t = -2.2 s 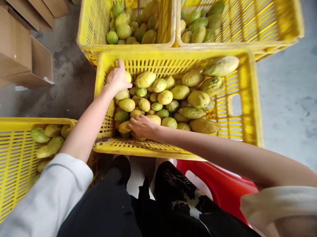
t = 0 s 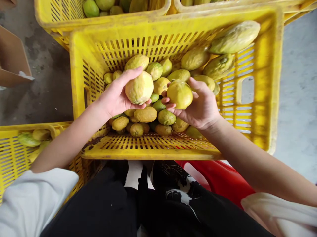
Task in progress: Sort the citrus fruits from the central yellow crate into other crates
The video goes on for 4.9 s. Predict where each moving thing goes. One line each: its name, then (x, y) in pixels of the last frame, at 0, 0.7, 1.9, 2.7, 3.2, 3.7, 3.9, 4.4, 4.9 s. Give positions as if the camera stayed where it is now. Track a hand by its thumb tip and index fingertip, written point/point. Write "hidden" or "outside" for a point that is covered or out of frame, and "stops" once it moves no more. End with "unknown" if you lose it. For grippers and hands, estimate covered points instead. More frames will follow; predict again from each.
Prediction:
large bumpy yellow lemon: (139, 88) (142, 92) (133, 81) (138, 80) (136, 81) (141, 68) (137, 73) (139, 72) (137, 70)
smooth yellow-green lemon: (179, 95) (178, 97) (183, 97) (186, 95) (185, 96) (187, 94) (187, 95) (183, 91) (177, 91)
left hand: (146, 64)/(151, 79) (149, 70)/(152, 83) (125, 40)/(150, 66) (127, 52)/(147, 60) (129, 42)/(150, 61) (123, 53)/(148, 57) (123, 38)/(149, 56) (124, 58)/(148, 59) (117, 55)/(142, 54)
right hand: (182, 79)/(169, 85) (176, 82)/(167, 89) (183, 83)/(175, 84) (189, 76)/(180, 81) (187, 82)/(177, 85) (188, 73)/(175, 82) (189, 74)/(179, 82) (188, 79)/(171, 82) (188, 80)/(177, 80)

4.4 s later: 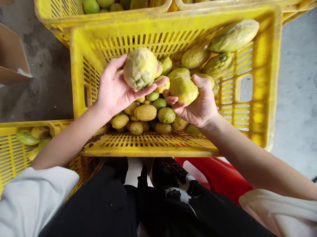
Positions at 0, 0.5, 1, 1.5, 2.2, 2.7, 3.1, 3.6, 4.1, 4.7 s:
large bumpy yellow lemon: (140, 68) (137, 67) (128, 65) (131, 63) (133, 64) (139, 65) (136, 68) (136, 66) (140, 64) (142, 69)
smooth yellow-green lemon: (183, 89) (177, 88) (186, 97) (187, 93) (185, 92) (175, 87) (179, 89) (180, 91) (178, 86) (173, 90)
left hand: (125, 54)/(149, 56) (118, 52)/(143, 50) (112, 36)/(134, 41) (114, 38)/(136, 47) (118, 47)/(137, 48) (120, 55)/(141, 47) (120, 37)/(139, 54) (121, 50)/(140, 50) (125, 51)/(143, 49) (124, 59)/(144, 51)
right hand: (188, 76)/(171, 80) (189, 77)/(178, 77) (188, 81)/(181, 82) (190, 72)/(167, 84) (185, 73)/(171, 83) (189, 78)/(169, 79) (186, 76)/(175, 76) (182, 79)/(176, 75) (185, 76)/(174, 77) (185, 79)/(177, 76)

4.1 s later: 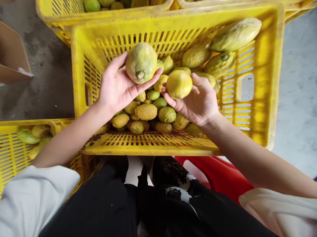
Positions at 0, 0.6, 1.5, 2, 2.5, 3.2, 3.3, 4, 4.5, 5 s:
large bumpy yellow lemon: (141, 63) (143, 67) (140, 69) (146, 72) (128, 70) (134, 67) (133, 69) (133, 64) (134, 77) (139, 77)
smooth yellow-green lemon: (179, 84) (174, 88) (185, 90) (175, 89) (186, 90) (182, 91) (174, 92) (173, 92) (177, 95) (176, 95)
left hand: (127, 49)/(144, 47) (125, 58)/(145, 50) (127, 47)/(150, 60) (137, 54)/(150, 61) (118, 49)/(139, 64) (120, 42)/(146, 58) (120, 46)/(146, 60) (120, 51)/(135, 50) (131, 56)/(138, 63) (129, 62)/(140, 65)
right hand: (186, 75)/(176, 75) (187, 77)/(178, 75) (185, 73)/(178, 76) (183, 77)/(172, 77) (186, 75)/(174, 79) (184, 76)/(173, 78) (184, 80)/(169, 78) (185, 85)/(172, 80) (175, 84)/(170, 84) (174, 83)/(166, 83)

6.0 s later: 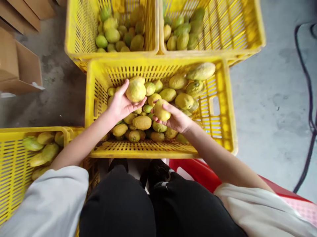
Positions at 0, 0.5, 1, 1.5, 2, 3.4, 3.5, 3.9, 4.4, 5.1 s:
large bumpy yellow lemon: (136, 92) (128, 93) (84, 67) (104, 75) (102, 84) (107, 92) (107, 93) (103, 92) (103, 93) (88, 88)
smooth yellow-green lemon: (162, 110) (164, 100) (185, 67) (236, 48) (205, 65) (177, 76) (182, 79) (190, 73) (195, 75) (170, 71)
left hand: (129, 79)/(139, 83) (127, 82)/(135, 86) (60, 6)/(86, 16) (82, 55)/(99, 43) (86, 60)/(95, 51) (90, 77)/(107, 69) (89, 78)/(107, 71) (86, 78)/(103, 71) (86, 81)/(106, 72) (70, 69)/(86, 62)
right hand: (160, 102)/(155, 102) (162, 90)/(164, 91) (201, 23)/(189, 33) outside/(235, 10) (211, 19)/(205, 32) (188, 53)/(176, 49) (190, 49)/(182, 47) (206, 55)/(185, 39) (206, 49)/(192, 42) (189, 52)/(170, 43)

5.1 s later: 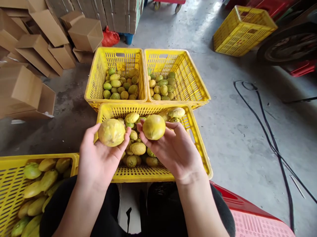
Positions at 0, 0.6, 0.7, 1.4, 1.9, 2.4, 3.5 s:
large bumpy yellow lemon: (111, 132) (104, 134) (104, 134) (108, 131) (105, 131) (110, 130) (109, 130)
smooth yellow-green lemon: (154, 127) (155, 127) (155, 127) (166, 127) (167, 128) (162, 126) (155, 128)
left hand: (105, 124)/(112, 119) (96, 129)/(105, 120) (95, 131)/(103, 120) (99, 129)/(104, 118) (94, 120)/(100, 117) (93, 122)/(100, 113) (97, 125)/(102, 116)
right hand: (161, 120)/(153, 116) (164, 122)/(156, 115) (163, 121)/(156, 115) (172, 121)/(165, 116) (172, 119)/(163, 115) (164, 118)/(162, 115) (161, 121)/(156, 118)

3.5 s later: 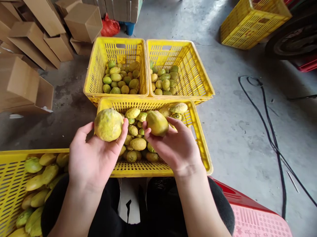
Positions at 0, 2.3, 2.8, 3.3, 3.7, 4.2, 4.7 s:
right hand: (163, 116)/(159, 112) (145, 120)/(143, 115) (149, 121)/(148, 113) (150, 120)/(148, 111) (149, 120)/(147, 109) (144, 116)/(148, 111) (145, 116)/(150, 109)

